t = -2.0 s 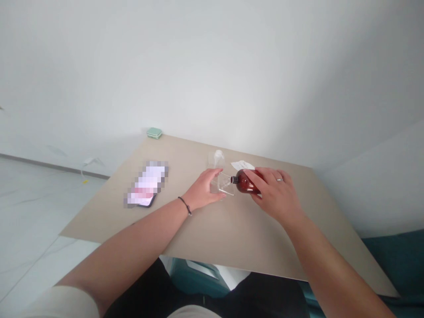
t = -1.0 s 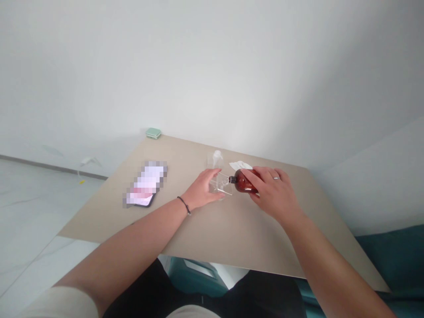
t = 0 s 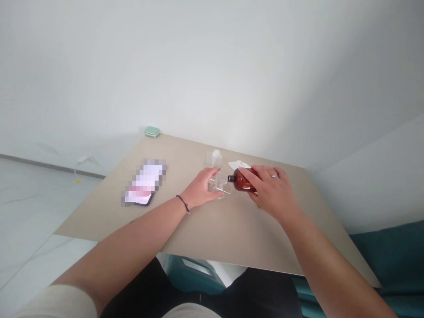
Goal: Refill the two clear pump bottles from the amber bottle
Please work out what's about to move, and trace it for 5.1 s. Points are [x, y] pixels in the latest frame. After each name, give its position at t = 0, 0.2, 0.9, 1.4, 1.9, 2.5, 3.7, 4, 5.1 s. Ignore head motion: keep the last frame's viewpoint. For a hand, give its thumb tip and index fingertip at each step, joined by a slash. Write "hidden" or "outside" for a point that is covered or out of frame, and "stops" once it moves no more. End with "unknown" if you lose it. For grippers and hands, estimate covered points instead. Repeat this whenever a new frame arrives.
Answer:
clear square bottle: [219, 184] [219, 184] [219, 184] [219, 184] [219, 184] [219, 184] [213, 184] [211, 183] [203, 174]
left hand: [223, 194]/[222, 169] [223, 194]/[222, 169] [224, 194]/[222, 169] [223, 194]/[222, 169] [224, 194]/[222, 169] [223, 194]/[222, 169] [214, 193]/[207, 159] [212, 192]/[206, 160] [203, 181]/[198, 158]
right hand: [252, 185]/[241, 169] [252, 185]/[242, 170] [252, 185]/[242, 170] [252, 185]/[241, 170] [252, 185]/[242, 170] [250, 188]/[242, 170] [243, 183]/[263, 164] [242, 184]/[262, 166] [232, 190]/[248, 172]

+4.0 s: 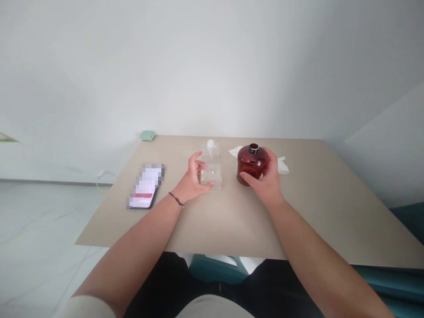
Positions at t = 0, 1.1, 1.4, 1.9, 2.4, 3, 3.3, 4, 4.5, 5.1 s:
amber bottle: [252, 165] [242, 173] [242, 166] [232, 148] stops
clear square bottle: [210, 176] [200, 168] [202, 169] [208, 173] [215, 182] [217, 181] [218, 181] [217, 182] [217, 195] [213, 201]
crumpled white tissue: [282, 166] [282, 166] [282, 166] [282, 166] [282, 166] [275, 166] [240, 162] [224, 177] [228, 186] [229, 196]
left hand: [213, 185]/[201, 153] [201, 176]/[192, 152] [204, 179]/[196, 154] [210, 185]/[205, 159] [216, 191]/[213, 164] [218, 192]/[215, 165] [219, 194]/[214, 165] [222, 189]/[220, 161] [223, 200]/[220, 180] [217, 199]/[218, 187]
right hand: [242, 172]/[262, 147] [233, 180]/[247, 157] [233, 172]/[249, 151] [225, 152]/[241, 134] [261, 139]/[264, 132] [281, 167]/[278, 162] [247, 165]/[243, 158] [225, 180]/[223, 173] [230, 188]/[229, 186] [235, 198]/[230, 201]

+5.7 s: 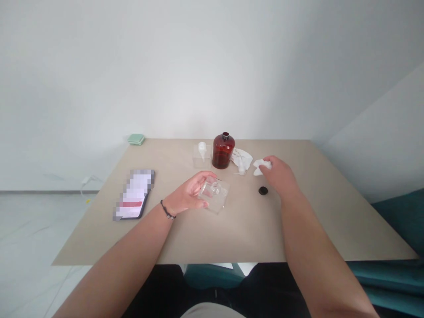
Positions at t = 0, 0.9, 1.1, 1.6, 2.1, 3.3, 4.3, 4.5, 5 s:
white pump head with tube: [240, 165] [240, 165] [241, 165] [263, 159] [238, 173] [216, 179] [212, 177] stops
left hand: [212, 205]/[216, 178] [212, 201]/[211, 175] [212, 202]/[211, 176] [214, 201]/[213, 175] [217, 207]/[218, 180] [217, 204]/[213, 176] [219, 202]/[214, 174] stops
right hand: [262, 166]/[261, 162] [248, 170]/[236, 169] [248, 169]/[238, 166] [269, 165]/[267, 154] [243, 177]/[238, 167] [216, 186]/[219, 175] [214, 184]/[216, 176] [217, 185]/[211, 173] [217, 181]/[212, 173]

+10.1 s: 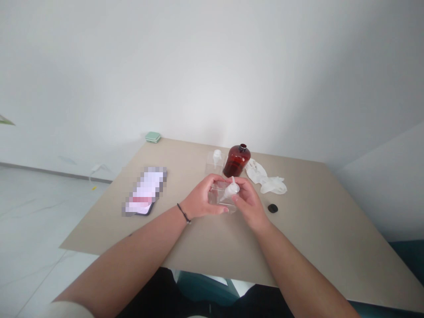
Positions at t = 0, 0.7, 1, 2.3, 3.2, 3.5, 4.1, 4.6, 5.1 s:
clear square bottle: [223, 197] [223, 197] [223, 197] [222, 191] [223, 203] [225, 205] [216, 182] [214, 183] [213, 177]
white pump head with tube: [233, 188] [233, 188] [233, 188] [229, 184] [231, 189] [234, 196] [225, 176] [224, 173] [220, 170]
crumpled white tissue: [274, 185] [274, 185] [274, 185] [275, 182] [234, 192] [232, 191] [235, 189] [226, 191] [226, 186]
left hand: [229, 211]/[226, 182] [229, 211]/[226, 182] [230, 211]/[225, 182] [226, 204]/[221, 179] [220, 205]/[221, 178] [222, 209]/[223, 180] [225, 192]/[206, 170] [221, 191]/[206, 169] [222, 186]/[205, 164]
right hand: [231, 194]/[229, 182] [230, 194]/[227, 183] [229, 193]/[231, 189] [278, 184]/[273, 178] [240, 196]/[227, 185] [240, 200]/[223, 189] [230, 196]/[226, 178] [217, 201]/[218, 180] [228, 193]/[220, 177]

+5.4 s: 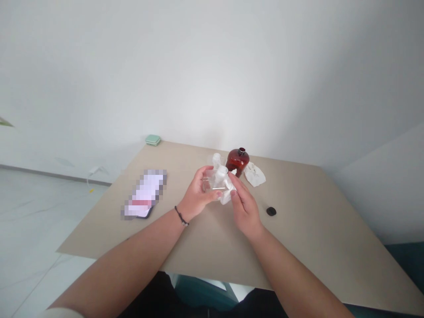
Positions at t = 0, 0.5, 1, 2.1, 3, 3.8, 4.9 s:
clear square bottle: [215, 184] [220, 190] [223, 191] [220, 193] [222, 188] [223, 196] hidden
crumpled white tissue: [227, 189] [233, 190] [236, 193] [230, 195] [235, 191] [230, 187] [273, 183]
left hand: [223, 192]/[213, 169] [221, 199]/[215, 172] [208, 183]/[222, 175] [220, 203]/[212, 176] [228, 203]/[220, 177] [220, 210]/[218, 179] unknown
right hand: [232, 191]/[227, 174] [232, 187]/[226, 177] [240, 187]/[226, 179] [234, 184]/[222, 181] [236, 192]/[238, 170] [233, 184]/[222, 188] [276, 184]/[274, 177]

